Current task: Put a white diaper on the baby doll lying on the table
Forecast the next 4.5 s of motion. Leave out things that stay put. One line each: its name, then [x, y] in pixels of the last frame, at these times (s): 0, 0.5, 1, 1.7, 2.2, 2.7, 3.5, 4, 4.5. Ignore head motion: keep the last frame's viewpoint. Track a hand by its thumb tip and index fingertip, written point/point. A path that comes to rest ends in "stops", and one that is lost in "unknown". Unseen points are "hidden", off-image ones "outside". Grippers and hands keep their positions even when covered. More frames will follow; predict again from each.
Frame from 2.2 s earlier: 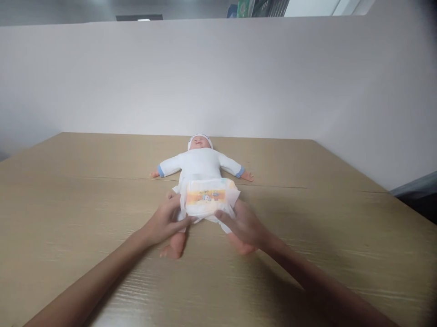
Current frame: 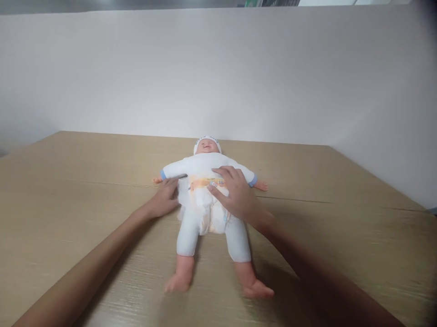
left hand: [184, 198]/[187, 190] [195, 195]/[200, 184] [196, 193]/[199, 188] [179, 198]/[175, 196] [180, 195]/[177, 192] [191, 190]/[187, 186] [173, 194]/[173, 190] [190, 192]/[184, 184] [189, 190]/[188, 186]
right hand: [210, 186]/[212, 171] [212, 187]/[211, 172] [212, 188]/[210, 175] [215, 192]/[189, 196] [195, 212]/[185, 204] [194, 215]/[189, 201] [195, 216]/[191, 190] [195, 216]/[193, 183] [196, 215]/[186, 204]

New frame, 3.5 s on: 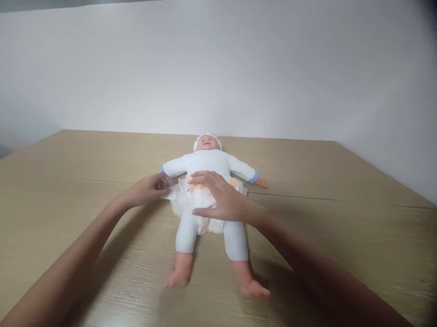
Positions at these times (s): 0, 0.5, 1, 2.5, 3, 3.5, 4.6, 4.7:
left hand: [172, 191]/[173, 188] [189, 189]/[184, 182] [189, 188]/[188, 183] [179, 180]/[174, 189] [201, 189]/[204, 182] [218, 186]/[219, 182] [237, 204]/[237, 192] [238, 203]/[237, 189]
right hand: [194, 214]/[189, 187] [194, 213]/[192, 181] [195, 212]/[185, 201] [195, 215]/[195, 181] [193, 218]/[202, 158] [246, 197]/[244, 187] [245, 193]/[253, 203] [245, 189]/[251, 201]

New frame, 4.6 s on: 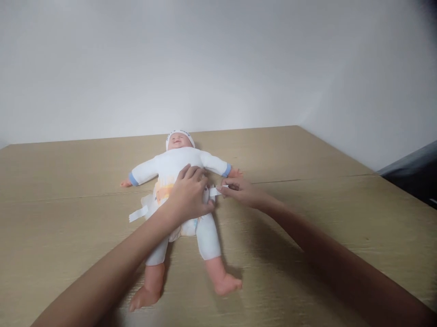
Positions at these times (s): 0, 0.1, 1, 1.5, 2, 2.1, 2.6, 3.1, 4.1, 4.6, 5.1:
white diaper with orange print: [180, 206] [180, 206] [176, 209] [175, 209] [172, 210] [168, 211] [177, 208] [173, 209] stops
left hand: [211, 200]/[209, 188] [211, 199]/[209, 185] [199, 198]/[204, 180] [188, 183]/[197, 174] [185, 181]/[190, 161] [169, 167]/[174, 153] [144, 209]/[137, 209] [139, 194]/[138, 191] [169, 187]/[162, 181] [169, 193]/[164, 188] [162, 185]/[160, 182]
right hand: [216, 188]/[226, 196] [214, 185]/[223, 195] [196, 183]/[204, 193] [189, 186]/[193, 195] [183, 198]/[184, 193] [173, 206]/[168, 196] [150, 210]/[149, 206] [152, 212]/[149, 205] [157, 212]/[141, 169] [157, 212]/[142, 170] [191, 185]/[191, 170]

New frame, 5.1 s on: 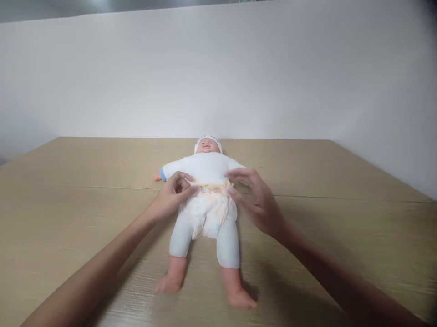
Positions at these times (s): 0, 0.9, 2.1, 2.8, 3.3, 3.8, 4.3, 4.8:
white diaper with orange print: [207, 209] [208, 208] [211, 213] [216, 215] [215, 214] [214, 212] stops
left hand: [196, 185]/[192, 182] [200, 231]/[195, 222] [199, 234]/[198, 227] [204, 215]/[204, 228] [204, 209]/[203, 222] [211, 241]/[208, 234] [205, 228]/[204, 219] [212, 239]/[212, 233]
right hand: [229, 188]/[229, 174] [211, 234]/[216, 231] [229, 226]/[232, 227] [231, 210]/[220, 207] [225, 230]/[221, 226] [228, 221]/[223, 221] [224, 241]/[223, 232] [226, 225]/[230, 228]

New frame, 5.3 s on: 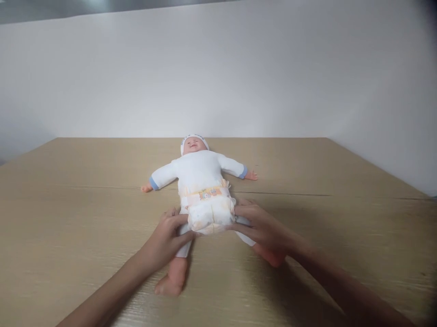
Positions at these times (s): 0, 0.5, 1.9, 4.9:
left hand: [198, 232]/[201, 231] [201, 231]/[200, 226] [195, 217]/[183, 240] unknown
right hand: [224, 224]/[237, 230] [225, 225]/[228, 226] unknown

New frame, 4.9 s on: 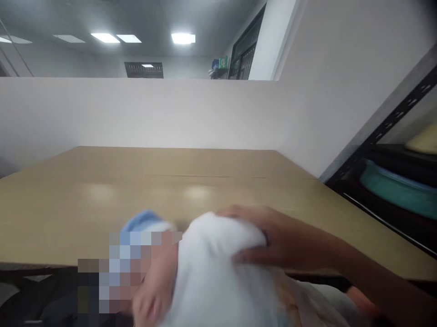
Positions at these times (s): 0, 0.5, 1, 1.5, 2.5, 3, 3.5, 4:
baby doll in white outfit: [225, 277] outside outside outside stops
white diaper with orange print: [307, 307] [307, 307] [307, 307] outside outside outside outside outside
right hand: [233, 257]/[214, 216] [170, 326]/[169, 304] [214, 318]/[205, 294] outside/[213, 323] outside outside outside outside

